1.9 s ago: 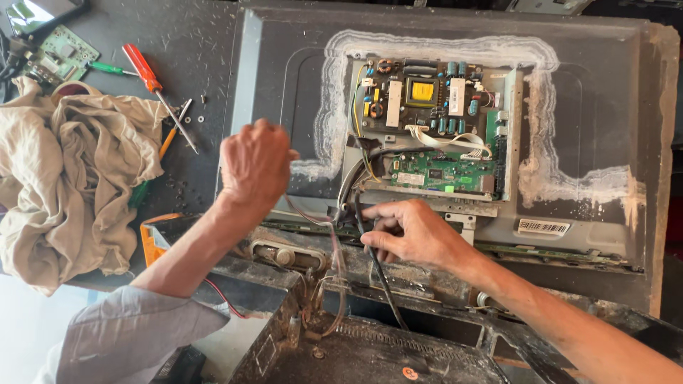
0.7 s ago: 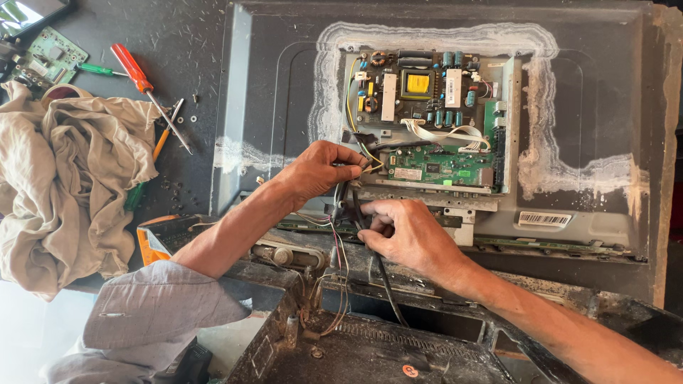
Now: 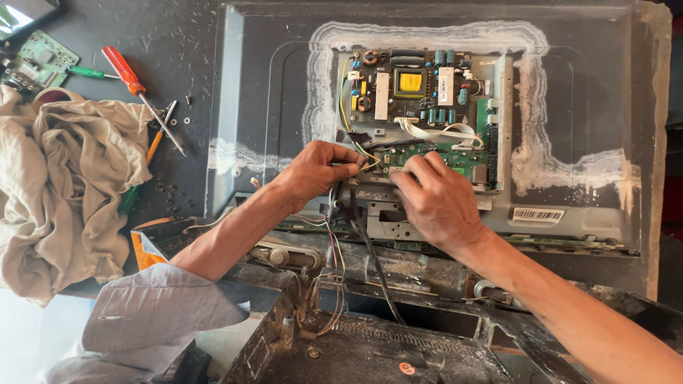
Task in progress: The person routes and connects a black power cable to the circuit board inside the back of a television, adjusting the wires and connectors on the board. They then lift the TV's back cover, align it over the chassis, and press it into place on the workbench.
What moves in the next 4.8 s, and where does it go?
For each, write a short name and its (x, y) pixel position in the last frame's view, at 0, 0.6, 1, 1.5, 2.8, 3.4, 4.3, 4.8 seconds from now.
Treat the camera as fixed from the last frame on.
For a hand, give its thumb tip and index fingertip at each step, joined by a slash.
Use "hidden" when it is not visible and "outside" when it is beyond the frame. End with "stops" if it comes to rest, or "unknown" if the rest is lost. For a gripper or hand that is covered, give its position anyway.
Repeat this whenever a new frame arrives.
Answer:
left hand: (358, 170)/(367, 167) (357, 169)/(365, 168) (357, 169)/(363, 166) (354, 170)/(359, 166) (352, 167)/(355, 163) (356, 174)/(359, 169) (352, 176)/(341, 160) (370, 193)/(365, 180)
right hand: (396, 192)/(394, 174) (402, 192)/(395, 179) (409, 193)/(390, 177) (400, 189)/(390, 175) (397, 200)/(382, 176) (392, 198)/(381, 179) (396, 199)/(387, 175) (470, 199)/(466, 179)

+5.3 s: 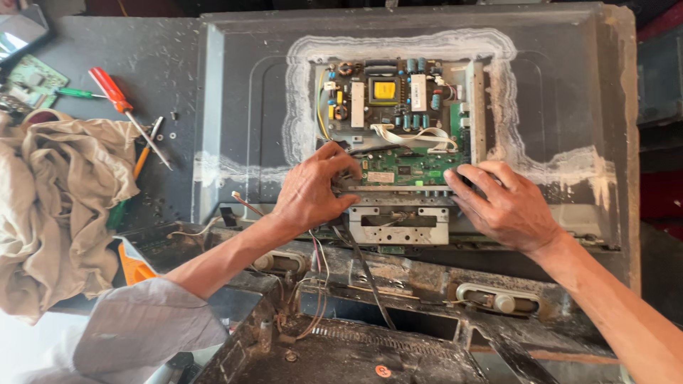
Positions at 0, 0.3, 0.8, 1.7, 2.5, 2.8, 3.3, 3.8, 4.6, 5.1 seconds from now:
thin grey wire with connector: (322, 254) (322, 254) (296, 224) (339, 237) (353, 246) (348, 242) (349, 241) (342, 234) (340, 232) (339, 229)
left hand: (358, 199)/(354, 171) (263, 190)/(268, 165) (239, 189)/(247, 181) (350, 170)/(354, 149) (328, 161)/(349, 151) (344, 160)/(357, 159) (354, 163)/(360, 159) (349, 160)/(356, 161) (359, 159)/(373, 140) (351, 148)/(361, 152)

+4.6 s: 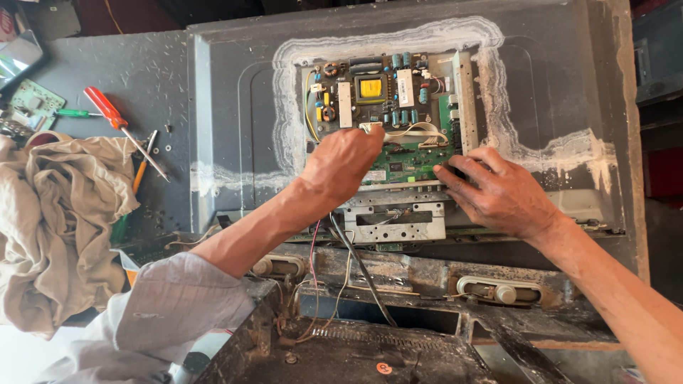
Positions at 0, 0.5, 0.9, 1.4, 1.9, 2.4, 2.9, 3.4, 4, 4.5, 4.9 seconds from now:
TV back cover: (364, 332) (364, 332) (364, 332) (364, 332) (364, 332) (371, 331) (383, 318) (400, 226) (394, 169) (390, 146) (387, 145)
left hand: (356, 157)/(369, 137) (348, 146)/(358, 149) (349, 139)/(357, 140) (293, 155)/(299, 122) (134, 259)/(130, 232) (121, 256)/(153, 226) (119, 242)/(158, 224) (135, 213)/(168, 211) (165, 173)/(184, 186) (192, 152)/(193, 171) (195, 149)/(196, 177)
right hand: (452, 195)/(439, 171) (452, 195)/(439, 170) (453, 193)/(439, 170) (486, 201)/(475, 166) (625, 275)/(647, 248) (634, 295)/(656, 275) (668, 274)/(642, 256) outside/(646, 222) (669, 160)/(631, 166) (626, 132)/(617, 165) (605, 153)/(624, 156)

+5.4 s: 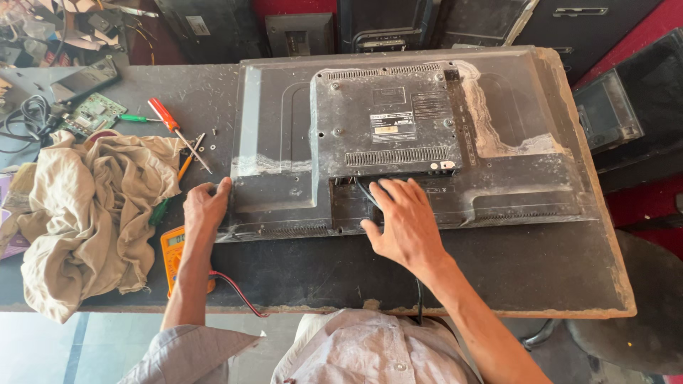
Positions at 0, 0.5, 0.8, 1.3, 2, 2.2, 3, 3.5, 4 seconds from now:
left hand: (230, 174)/(219, 192) (320, 192)/(339, 171) (308, 162)/(312, 133) (315, 158)/(336, 152) (323, 166)/(336, 159) (323, 168)/(339, 161) (317, 166)/(348, 149) (317, 166)/(348, 151) (316, 146)/(331, 146)
right hand: (366, 223)/(375, 185) (382, 232)/(377, 174) (382, 225)/(379, 172) (385, 227)/(377, 175) (375, 224)/(350, 181) (363, 218)/(341, 180) (348, 229)/(353, 184) (344, 230)/(349, 181) (343, 234)/(345, 187)

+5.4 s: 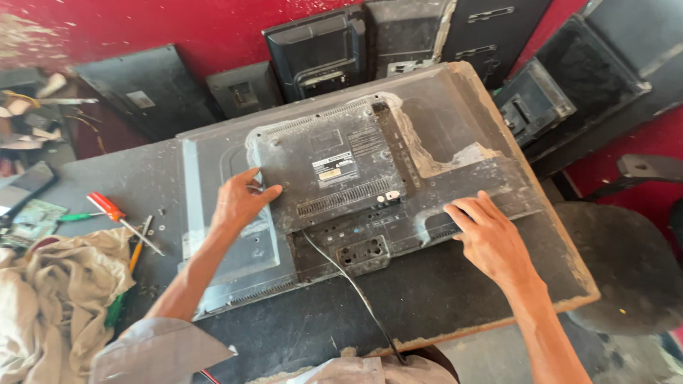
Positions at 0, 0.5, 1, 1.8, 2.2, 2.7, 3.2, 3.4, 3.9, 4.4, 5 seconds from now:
TV back cover: (343, 193) (333, 198) (322, 203) (318, 208) (332, 197) (344, 185) (344, 180) (344, 177) stops
left hand: (276, 191)/(259, 175) (264, 193)/(256, 180) (253, 192)/(231, 177) (251, 195)/(227, 179) (250, 306)/(231, 237) (247, 302)/(243, 257) (260, 289)/(254, 216) (259, 288)/(253, 214) (260, 284)/(254, 209) (259, 283)/(257, 207) (257, 289)/(255, 213)
right hand: (461, 235)/(448, 208) (450, 239)/(438, 211) (443, 248)/(429, 218) (382, 217)/(397, 177) (418, 250)/(421, 189) (462, 228)/(450, 198) (388, 240)/(380, 214) (294, 284)/(301, 232) (278, 257)/(300, 214) (292, 250)/(300, 212) (291, 242)/(297, 217)

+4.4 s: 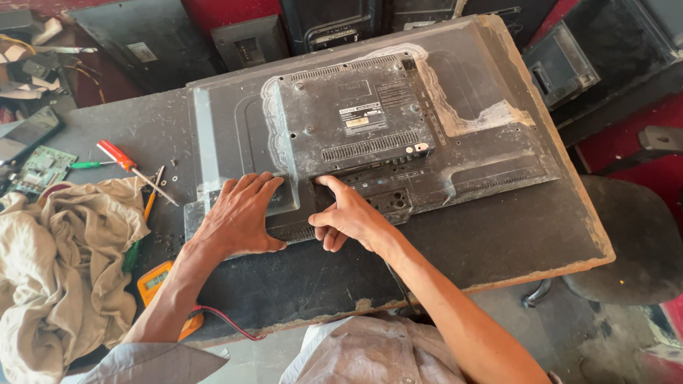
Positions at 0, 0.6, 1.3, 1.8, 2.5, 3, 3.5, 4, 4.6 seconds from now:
TV back cover: (369, 142) (369, 145) (368, 150) (366, 152) (360, 147) (356, 148) (350, 144) (344, 142) (338, 142)
left hand: (280, 247)/(279, 175) (278, 252)/(277, 181) (282, 250)/(275, 184) (280, 248)/(272, 182) (279, 250)/(273, 185) (275, 251)/(269, 185) (274, 248)/(269, 175) (286, 240)/(260, 170) (307, 157)/(264, 106)
right hand: (314, 217)/(319, 181) (314, 210)/(316, 186) (365, 213)/(367, 189) (472, 210)/(476, 159) (483, 192)/(478, 160) (478, 194)/(470, 164) (468, 187)/(459, 158) (439, 169)/(451, 125) (337, 113)/(347, 72)

